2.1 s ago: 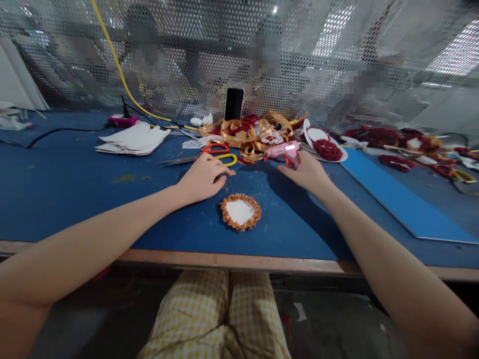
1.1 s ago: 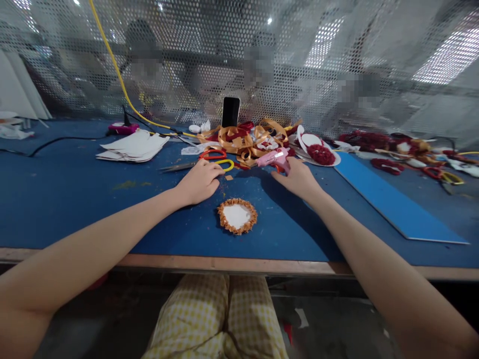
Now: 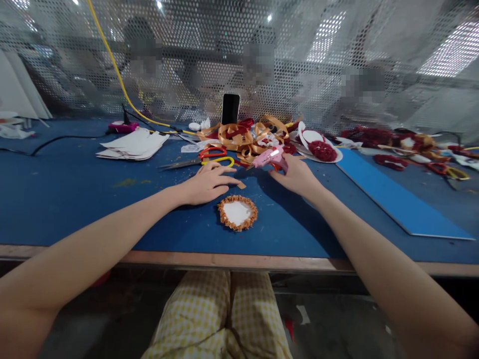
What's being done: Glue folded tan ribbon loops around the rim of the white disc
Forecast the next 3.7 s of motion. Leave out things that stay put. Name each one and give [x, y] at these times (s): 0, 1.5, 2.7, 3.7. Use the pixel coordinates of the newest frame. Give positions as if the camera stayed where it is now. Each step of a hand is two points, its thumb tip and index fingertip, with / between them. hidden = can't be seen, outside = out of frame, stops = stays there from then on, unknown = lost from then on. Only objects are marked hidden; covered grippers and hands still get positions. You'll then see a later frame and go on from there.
left hand: [227, 185]/[240, 185] [240, 183]/[243, 175] stops
right hand: [270, 172]/[277, 167] [278, 166]/[291, 164] [272, 171]/[284, 168] [266, 176]/[271, 171]

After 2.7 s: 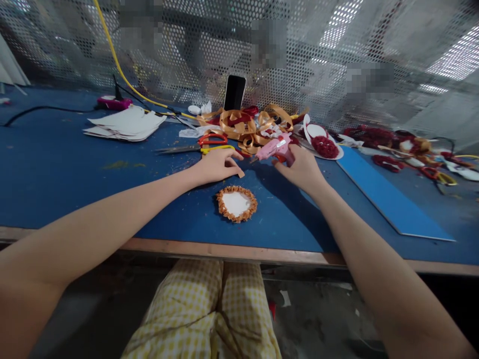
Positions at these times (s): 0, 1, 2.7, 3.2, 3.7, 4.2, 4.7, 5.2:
pink hot glue gun: [274, 148] [265, 154] [263, 148] [255, 148] [274, 157] [286, 161] stops
left hand: [239, 173]/[242, 162] [236, 172]/[242, 163] [233, 173]/[240, 166] [237, 173]/[239, 171] [231, 167]/[236, 172] stops
right hand: [274, 163]/[287, 160] [266, 168]/[272, 163] [272, 159]/[270, 148] [272, 153]/[263, 134] [272, 158]/[267, 158] [252, 176]/[240, 179] [252, 176]/[239, 179] [255, 174]/[243, 177]

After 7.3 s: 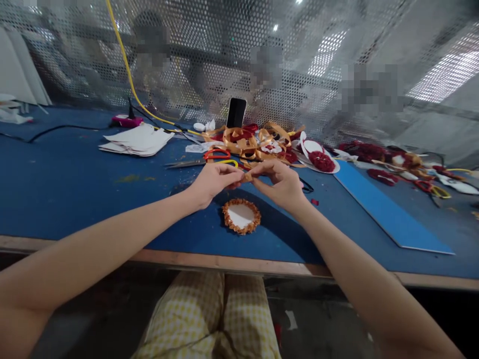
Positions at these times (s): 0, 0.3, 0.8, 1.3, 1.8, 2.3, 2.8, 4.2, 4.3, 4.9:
left hand: [249, 176]/[243, 178] [248, 180]/[245, 181] [247, 181]/[243, 182] [247, 181]/[244, 182] [248, 181]/[245, 181] [256, 185]/[249, 176] [256, 181]/[250, 175] [246, 186]/[244, 186] stops
right hand: [250, 179]/[252, 173] [249, 185]/[248, 182] [249, 186]/[249, 186] [248, 187]/[248, 187] [250, 183]/[250, 183] [252, 177]/[256, 180] [251, 178]/[256, 181] [248, 182]/[256, 180] [246, 186]/[250, 177] [248, 182]/[249, 184]

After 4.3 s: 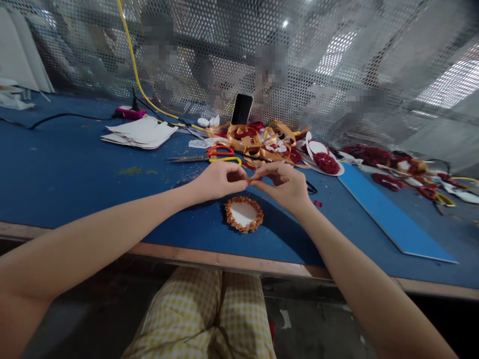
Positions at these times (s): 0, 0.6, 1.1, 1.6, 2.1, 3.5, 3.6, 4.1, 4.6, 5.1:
left hand: [248, 185]/[246, 186] [251, 184]/[248, 183] [257, 185]/[244, 188] [253, 197]/[243, 198] [253, 189]/[247, 190] [255, 182]/[250, 183] [255, 182]/[249, 185] [249, 185]/[245, 188] [254, 189]/[246, 192] [254, 186]/[247, 187]
right hand: [250, 184]/[255, 175] [252, 180]/[253, 182] [249, 189]/[245, 176] [249, 195]/[246, 189] [250, 185]/[249, 185] [257, 178]/[254, 181] [257, 180]/[252, 176] [250, 190]/[247, 178] [250, 186]/[249, 184] [249, 190]/[250, 179]

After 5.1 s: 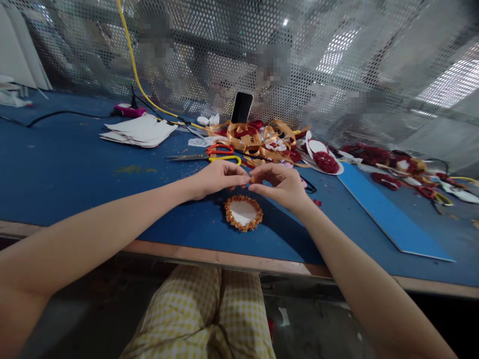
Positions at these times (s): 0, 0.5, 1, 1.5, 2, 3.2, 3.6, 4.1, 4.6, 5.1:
pink hot glue gun: [293, 173] [287, 171] [283, 169] [281, 169] [289, 153] [271, 171] [276, 156] stops
small tan ribbon piece: [251, 181] [249, 179] [252, 178] [250, 176] [250, 177] [244, 180] [236, 181] stops
left hand: [254, 184]/[246, 185] [254, 180]/[244, 185] [259, 180]/[245, 187] [253, 179]/[245, 182] [248, 180]/[244, 181] [245, 181]/[241, 181] [234, 180]/[235, 181] [244, 179]/[242, 178] [242, 179]/[240, 180] [240, 174]/[239, 179]
right hand: [249, 189]/[249, 177] [285, 156]/[262, 170] [287, 151]/[265, 172] [276, 166]/[284, 172] [285, 162]/[293, 166] [264, 175]/[267, 162] [269, 167]/[278, 160] [266, 169]/[280, 166] stops

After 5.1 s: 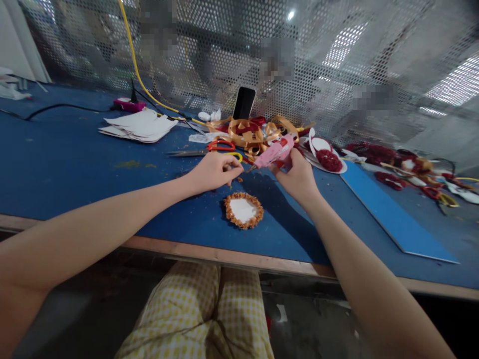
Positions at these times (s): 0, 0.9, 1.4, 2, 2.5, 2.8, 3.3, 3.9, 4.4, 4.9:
pink hot glue gun: [276, 152] [273, 154] [273, 153] [279, 150] [281, 148] [281, 149] [283, 148] [283, 155] [267, 168] [267, 167]
left hand: [241, 171]/[240, 176] [244, 175]/[241, 177] [241, 175]/[239, 177] [242, 170]/[238, 176] [244, 166]/[238, 173] [247, 163]/[232, 178] [240, 167]/[245, 164] [213, 159]/[226, 152] [231, 186]/[236, 186] [236, 200]/[237, 190]
right hand: [268, 165]/[283, 163] [267, 168]/[281, 164] [268, 167]/[283, 165] [270, 164]/[286, 164] [270, 163]/[284, 161] [270, 162]/[283, 161] [271, 162]/[281, 155] [274, 167]/[283, 157] [263, 178]/[269, 170] [267, 173]/[276, 171]

